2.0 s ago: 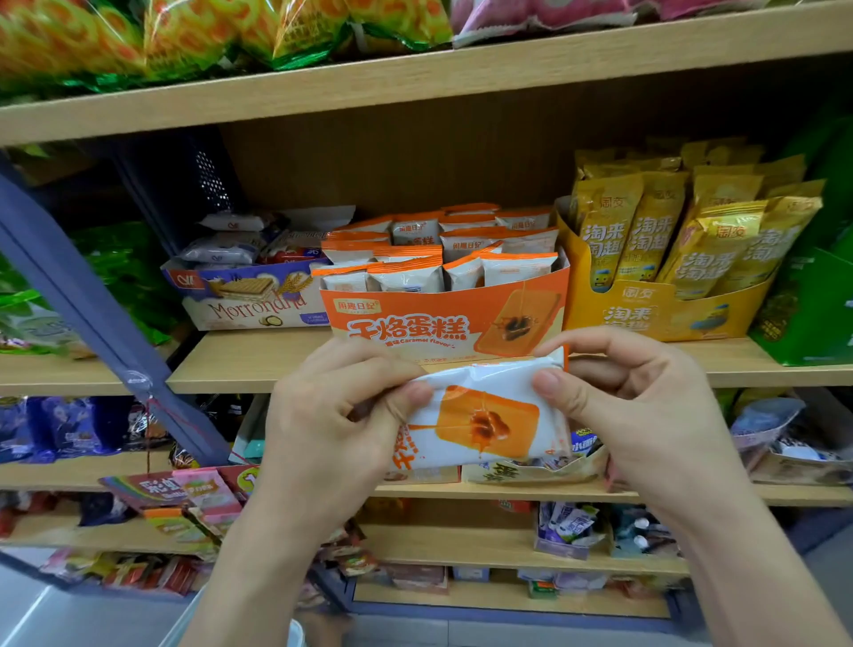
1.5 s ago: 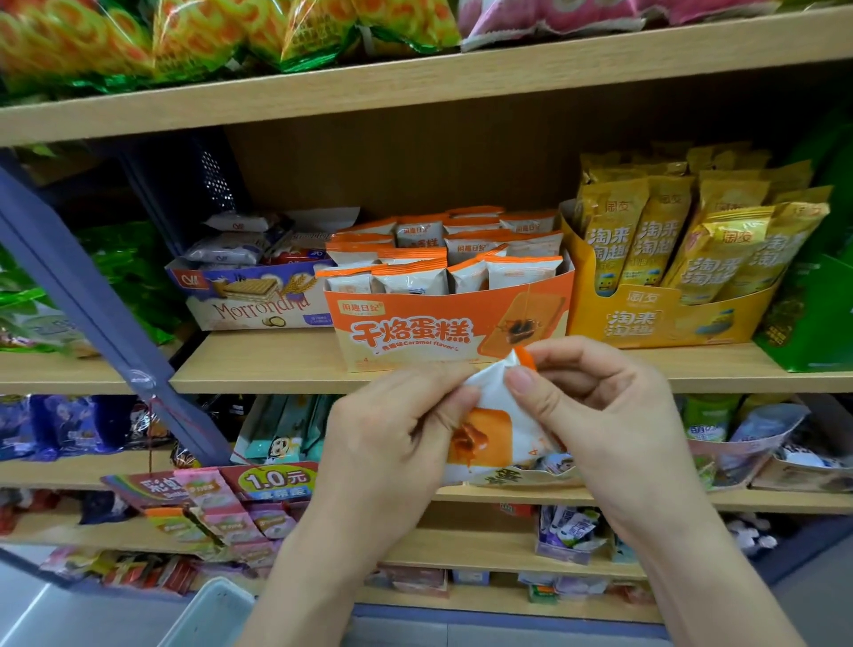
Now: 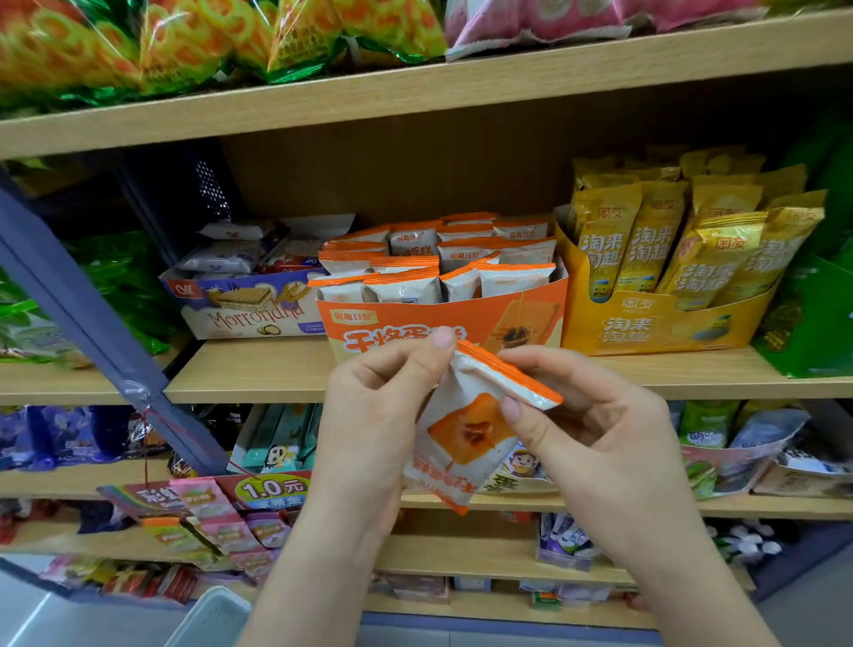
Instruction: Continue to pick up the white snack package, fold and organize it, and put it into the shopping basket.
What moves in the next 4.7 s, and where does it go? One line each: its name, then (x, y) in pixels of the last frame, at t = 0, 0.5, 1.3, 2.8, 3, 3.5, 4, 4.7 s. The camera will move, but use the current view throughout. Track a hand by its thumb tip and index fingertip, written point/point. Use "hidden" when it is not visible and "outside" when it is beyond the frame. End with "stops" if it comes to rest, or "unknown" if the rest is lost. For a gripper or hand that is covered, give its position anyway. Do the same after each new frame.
white and orange cake packet: (473, 424) (472, 414) (459, 315) hidden hidden hidden hidden hidden
white and orange cake packet: (413, 241) (413, 241) (413, 241) (390, 227) (397, 233) (398, 197) (472, 274) (405, 345)
left hand: (459, 327)/(477, 356) (458, 325)/(481, 341) (388, 255)/(410, 258) (380, 270)/(396, 252) (383, 288)/(398, 285) (383, 275)/(400, 263) (337, 244)/(368, 210) (345, 365)/(351, 331)
right hand: (501, 404)/(494, 355) (431, 488)/(472, 339) (475, 316)/(479, 244) (395, 238)/(389, 226) (394, 222)/(390, 187) (413, 190)/(415, 165) (489, 255)/(539, 262) (434, 296)/(474, 294)

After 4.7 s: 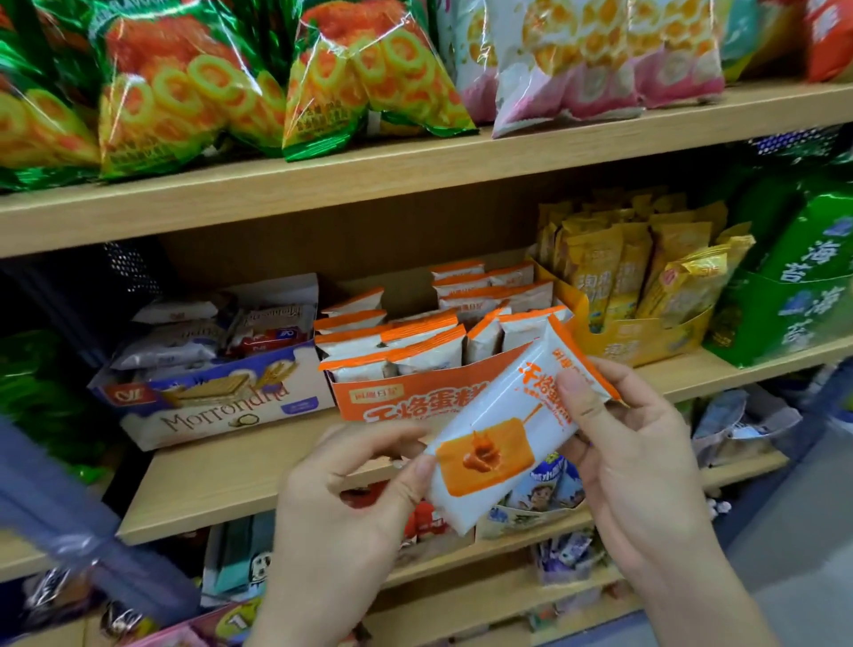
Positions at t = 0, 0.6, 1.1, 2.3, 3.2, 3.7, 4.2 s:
white and orange cake packet: (513, 427) (524, 487) (527, 490) (483, 506) (459, 473) (456, 459) (453, 445)
left hand: (456, 465)/(445, 423) (510, 509)/(509, 460) (482, 434)/(477, 413) (438, 418)/(441, 414) (381, 440)/(398, 435) unknown
right hand: (579, 380)/(553, 357) (543, 452)/(531, 419) (547, 422)/(520, 398) (477, 464)/(458, 421) (495, 488)/(474, 458) unknown

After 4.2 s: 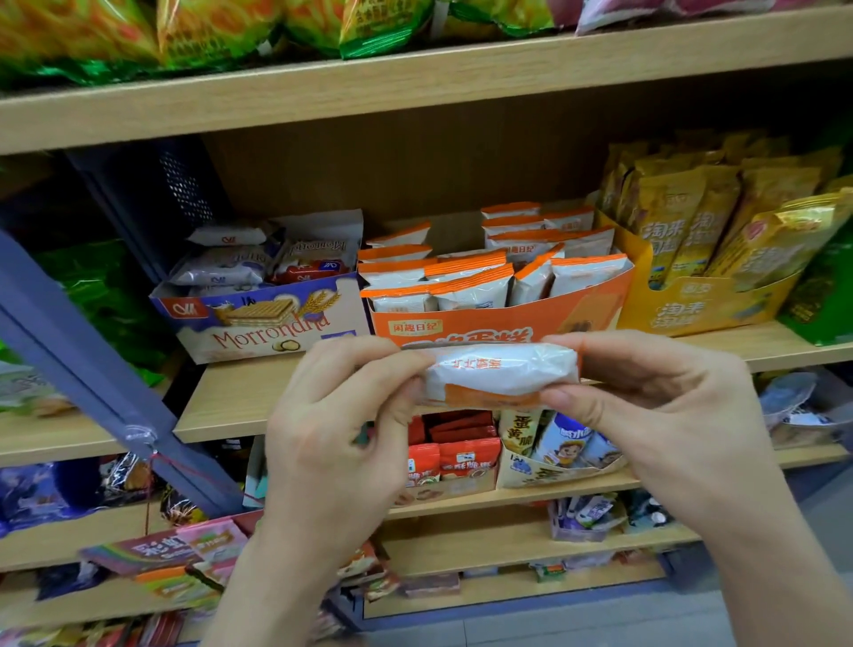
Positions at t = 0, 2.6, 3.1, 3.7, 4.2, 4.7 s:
white and orange cake packet: (493, 374) (514, 412) (485, 415) (453, 373) (470, 377) (505, 333)
left hand: (412, 370)/(426, 351) (500, 351)/(491, 348) (429, 324)/(438, 344) (364, 291)/(382, 310) (427, 322)/(433, 330) (432, 303)/(458, 310)
right hand: (546, 413)/(539, 348) (509, 374)/(482, 342) (496, 392)/(459, 340) (538, 386)/(491, 329) (551, 391)/(520, 359) (560, 347)/(564, 287)

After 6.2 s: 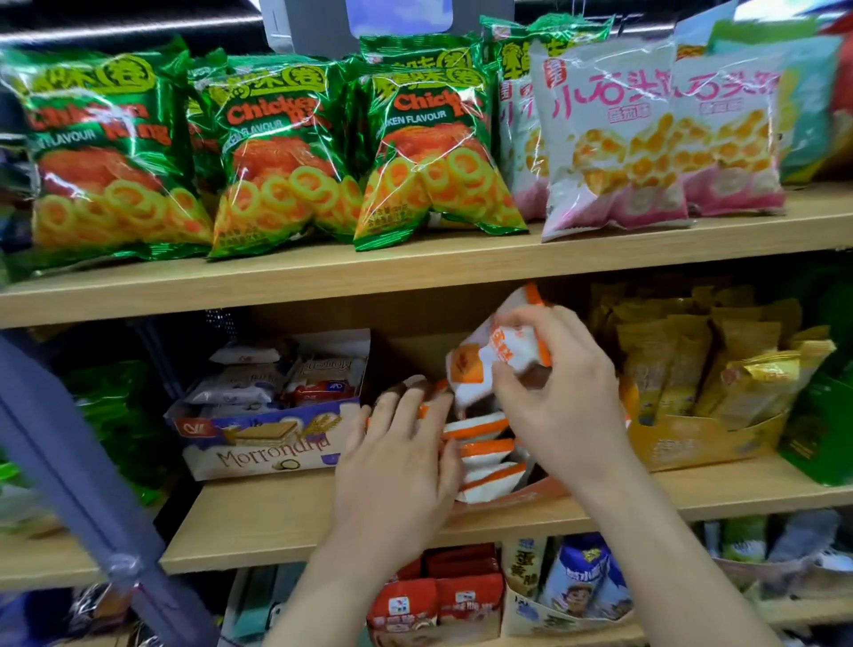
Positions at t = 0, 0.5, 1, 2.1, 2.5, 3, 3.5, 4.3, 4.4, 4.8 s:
white and orange cake packet: (490, 354) (472, 400) hidden hidden hidden hidden hidden hidden hidden hidden
white and orange cake packet: (525, 420) (525, 420) (525, 420) (525, 420) (542, 413) (601, 405) (681, 452) (818, 575) (829, 580) (826, 565)
left hand: (449, 438)/(440, 408) (456, 450)/(430, 401) (457, 443)/(449, 406) (473, 389)/(463, 396) (547, 408)/(518, 396) (540, 415)/(511, 364) (551, 446)/(530, 418) (717, 508)/(706, 477) (724, 514)/(712, 482) (731, 497)/(720, 485)
right hand: (493, 357)/(497, 316) (484, 385)/(454, 347) (469, 415)/(463, 398) (580, 418)/(559, 372) (585, 452)/(563, 408) (622, 441)/(618, 363) (842, 502)/(680, 437) (766, 517)/(727, 471) (779, 525)/(744, 480) (792, 528)/(758, 490)

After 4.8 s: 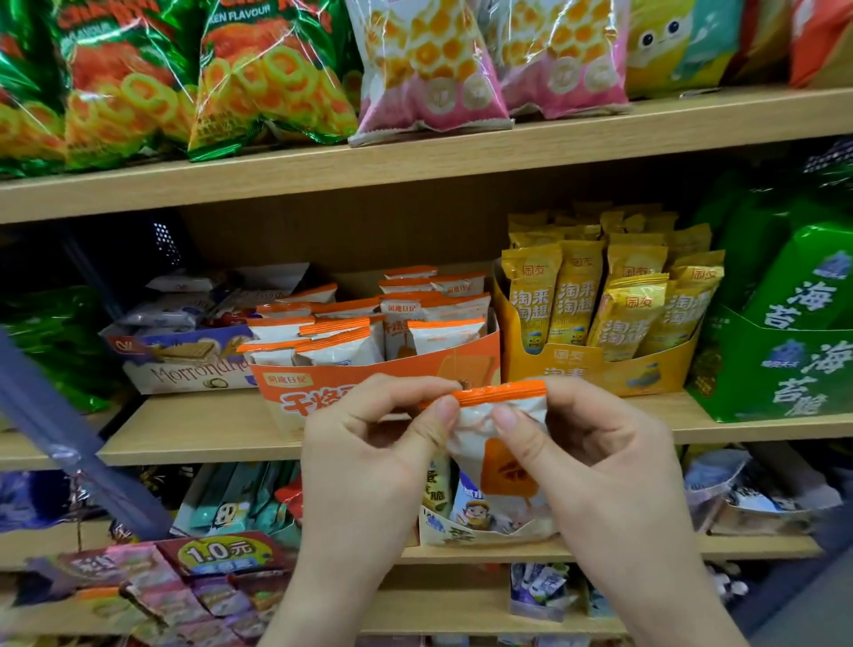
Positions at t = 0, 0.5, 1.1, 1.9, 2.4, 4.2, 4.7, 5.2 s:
white and orange cake packet: (504, 447) (517, 471) (497, 472) (470, 471) (467, 446) (470, 462) (445, 438) (432, 503)
left hand: (474, 395)/(471, 385) (490, 407)/(505, 394) (468, 403)/(470, 392) (431, 421)/(447, 405) (397, 412)/(400, 395) (455, 409)/(454, 401) (435, 422)/(428, 395) (389, 425)/(382, 410)
right hand: (499, 418)/(485, 385) (501, 424)/(495, 389) (486, 474)/(457, 388) (501, 482)/(467, 422) (519, 467)/(519, 417) (486, 445)/(488, 421) unknown

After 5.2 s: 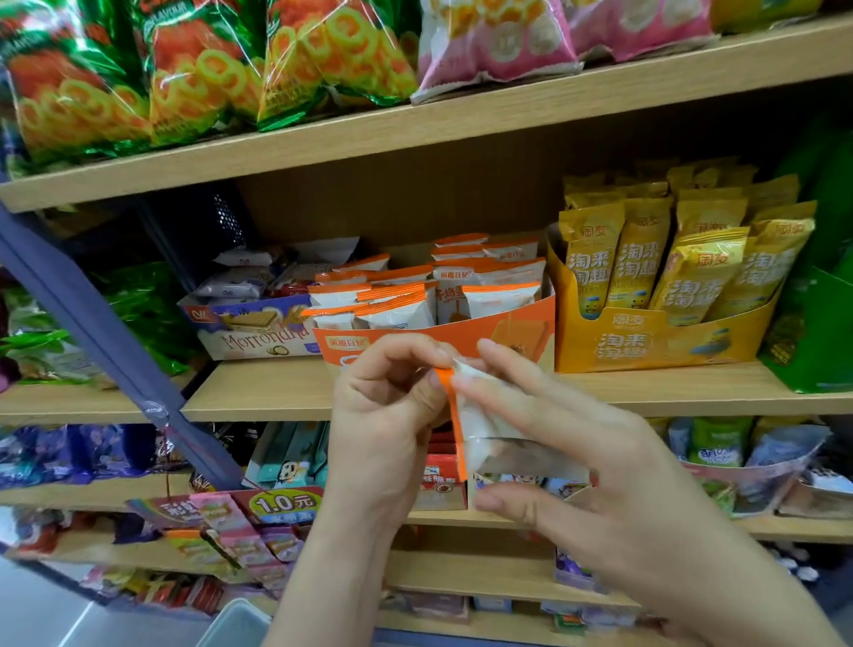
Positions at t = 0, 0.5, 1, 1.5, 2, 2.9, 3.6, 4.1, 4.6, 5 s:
white and orange cake packet: (507, 440) (490, 403) (381, 433) (388, 394) (356, 401) (346, 393) (436, 241) (392, 244) (388, 263) hidden
left hand: (458, 372)/(452, 358) (455, 365)/(455, 355) (370, 373)/(378, 369) (358, 416)/(358, 359) (308, 447)/(278, 411) (311, 446)/(339, 358) (395, 259)/(375, 294) (396, 308)/(395, 281) (397, 322)/(371, 257) (401, 285)/(382, 262)
right hand: (470, 514)/(446, 375) (464, 438)/(470, 333) (374, 414)/(388, 351) (442, 330)/(431, 346) (461, 337)/(446, 343) (330, 403)/(389, 279) (475, 233)/(471, 182) (401, 229)/(394, 197) (388, 264)/(379, 229) (396, 266)/(407, 266)

